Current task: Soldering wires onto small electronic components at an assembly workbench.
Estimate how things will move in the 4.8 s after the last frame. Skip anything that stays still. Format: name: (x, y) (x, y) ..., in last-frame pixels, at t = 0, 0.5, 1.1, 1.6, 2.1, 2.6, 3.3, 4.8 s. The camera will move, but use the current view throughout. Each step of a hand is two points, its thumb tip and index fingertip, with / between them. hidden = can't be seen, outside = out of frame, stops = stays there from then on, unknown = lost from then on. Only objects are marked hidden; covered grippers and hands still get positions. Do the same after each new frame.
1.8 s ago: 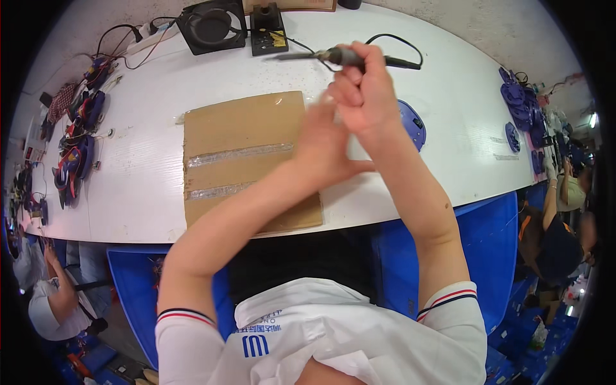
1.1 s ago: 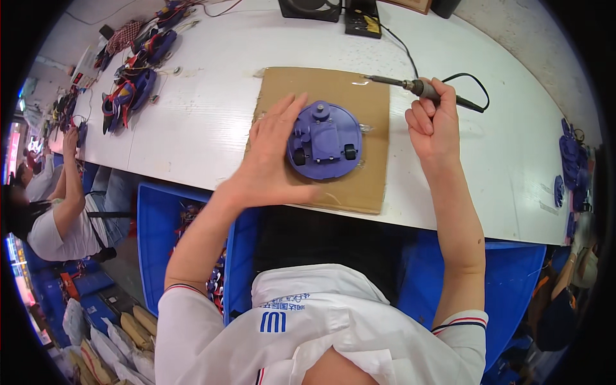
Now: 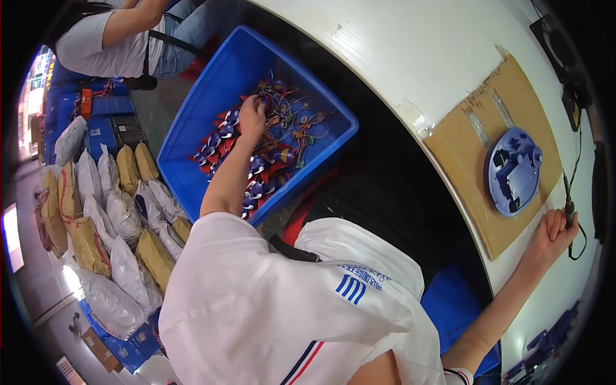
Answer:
soldering iron: (570, 209) (566, 212) (563, 205) (564, 207) (566, 208) (566, 209) hidden (557, 206)
red and purple toy shell with wires: (248, 106) (279, 93) outside hidden outside stops
left hand: (260, 103)/(252, 101) (294, 98)/(275, 91) outside unknown

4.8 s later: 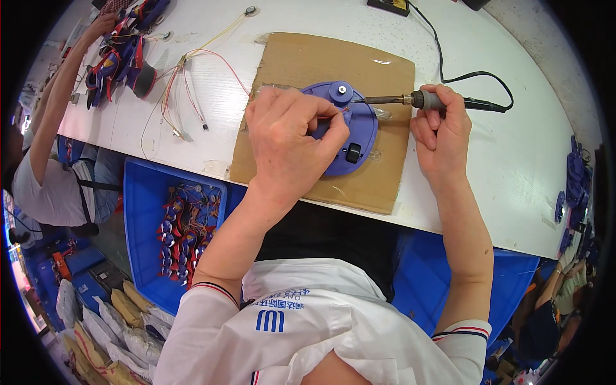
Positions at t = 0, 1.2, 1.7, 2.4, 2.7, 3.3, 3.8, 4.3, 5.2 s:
soldering iron: (427, 100) (420, 100) (404, 118) (401, 120) (402, 119) (409, 114) (442, 101) (455, 96) (445, 96)
purple wheeled toy base: (337, 129) (337, 129) (337, 129) (337, 129) (337, 129) (337, 129) (337, 129) (261, 80) (209, 90)
red and purple toy shell with wires: (141, 76) (141, 76) (141, 76) (141, 76) (141, 76) (141, 76) (141, 76) (141, 76) (170, 73)
left hand: (326, 117)/(329, 120) (123, 182)/(126, 165) (284, 162)/(292, 156) (293, 164)/(292, 174) (295, 162)/(292, 173) (296, 160)/(293, 171) (323, 164)/(303, 128) (248, 106)/(225, 78) (202, 76)/(155, 67)
right hand: (442, 88)/(422, 88) (438, 90)/(421, 85) (424, 97)/(405, 101) (419, 99)/(400, 103) (423, 99)/(402, 101) (429, 95)/(407, 98) (460, 87)/(436, 82) (470, 89)/(455, 85) (458, 90)/(445, 85)

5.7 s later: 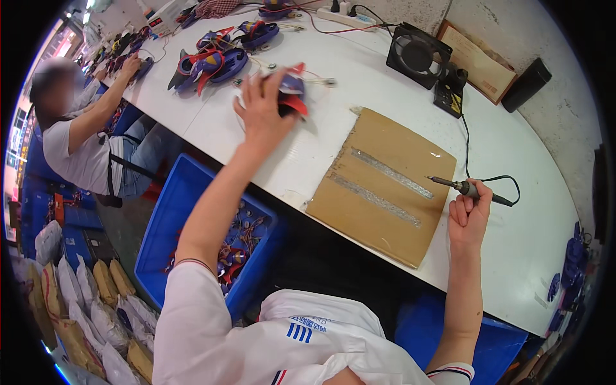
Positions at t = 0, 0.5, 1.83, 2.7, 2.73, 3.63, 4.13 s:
soldering iron: (468, 189) (445, 177) (484, 157) (493, 170) (492, 167) (478, 167) (484, 166)
red and purple toy shell with wires: (291, 90) (272, 60) hidden hidden hidden hidden hidden
purple wheeled toy base: (553, 287) (553, 287) (553, 287) (518, 277) (518, 279) (518, 305) (519, 320)
left hand: (293, 112)/(285, 70) (280, 77)/(273, 50) (524, 301)/(544, 285) (519, 275)/(530, 261) (519, 277)/(531, 261) (508, 312)/(528, 302) (494, 318)/(524, 304)
right hand: (479, 183)/(471, 179) (453, 170)/(451, 179) (479, 165)/(471, 172) (508, 186)/(501, 183) (508, 179)/(500, 177) (483, 162)/(477, 161) (492, 161)/(484, 158)

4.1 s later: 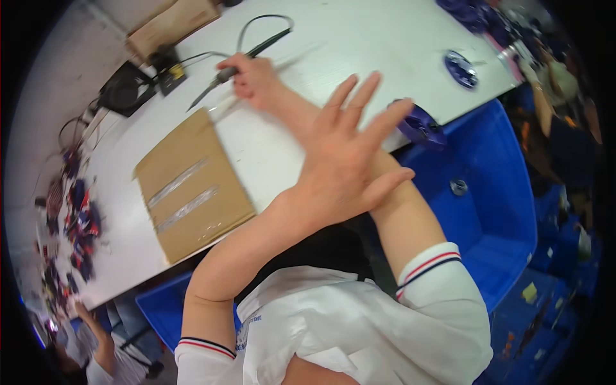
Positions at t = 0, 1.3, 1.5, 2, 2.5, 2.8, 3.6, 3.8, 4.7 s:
soldering iron: (229, 73) (232, 65) (246, 66) (284, 31) (285, 28) (275, 39) (264, 48) (275, 47) (232, 79)
purple wheeled toy base: (418, 124) (195, 188) stops
red and purple toy shell with wires: hidden hidden hidden hidden hidden (209, 323) (70, 290) (102, 229) (107, 239)
left hand: (391, 155)/(397, 103) (212, 195)/(169, 175) (225, 201)/(174, 174) (135, 276)/(124, 275) (248, 300)/(236, 289) (223, 311)/(208, 310) (72, 265)/(63, 241) (125, 223)/(109, 196) (172, 202)/(167, 190)
right hand: (228, 63)/(222, 70) (231, 53)/(223, 49) (242, 57)/(240, 45) (290, 32)/(274, 32) (287, 25)/(269, 24) (274, 37)/(260, 35) (266, 43)/(250, 43) (276, 41)/(260, 42) (233, 64)/(212, 73)

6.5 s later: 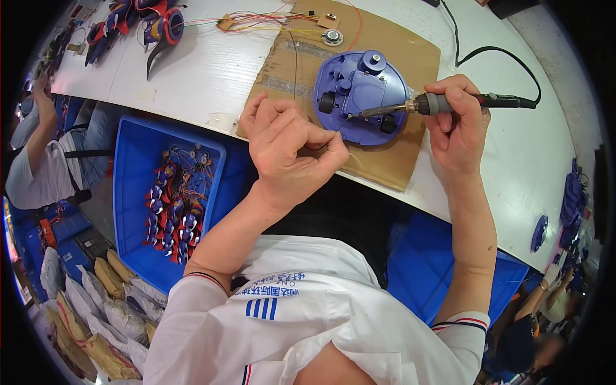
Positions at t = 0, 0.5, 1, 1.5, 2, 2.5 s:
soldering iron: hidden hidden hidden (447, 106) (463, 90) (466, 89)
left hand: (327, 134)/(323, 149) (330, 136)/(326, 151) (337, 136)/(333, 151) (338, 138)/(335, 152) (348, 30)/(350, 20) (344, 25)/(353, 21)

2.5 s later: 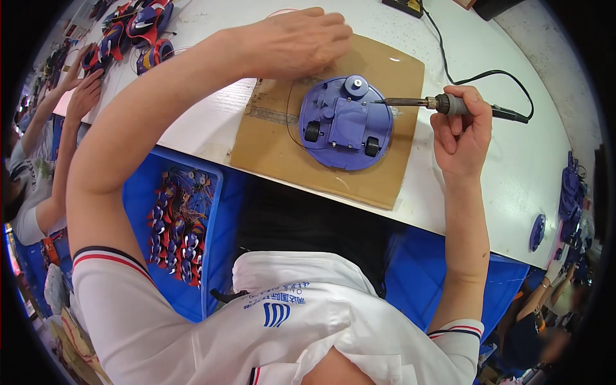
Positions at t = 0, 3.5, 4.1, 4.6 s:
right hand: (470, 92)/(446, 83) (456, 94)/(433, 91) (461, 93)/(440, 87) (466, 92)/(449, 86)

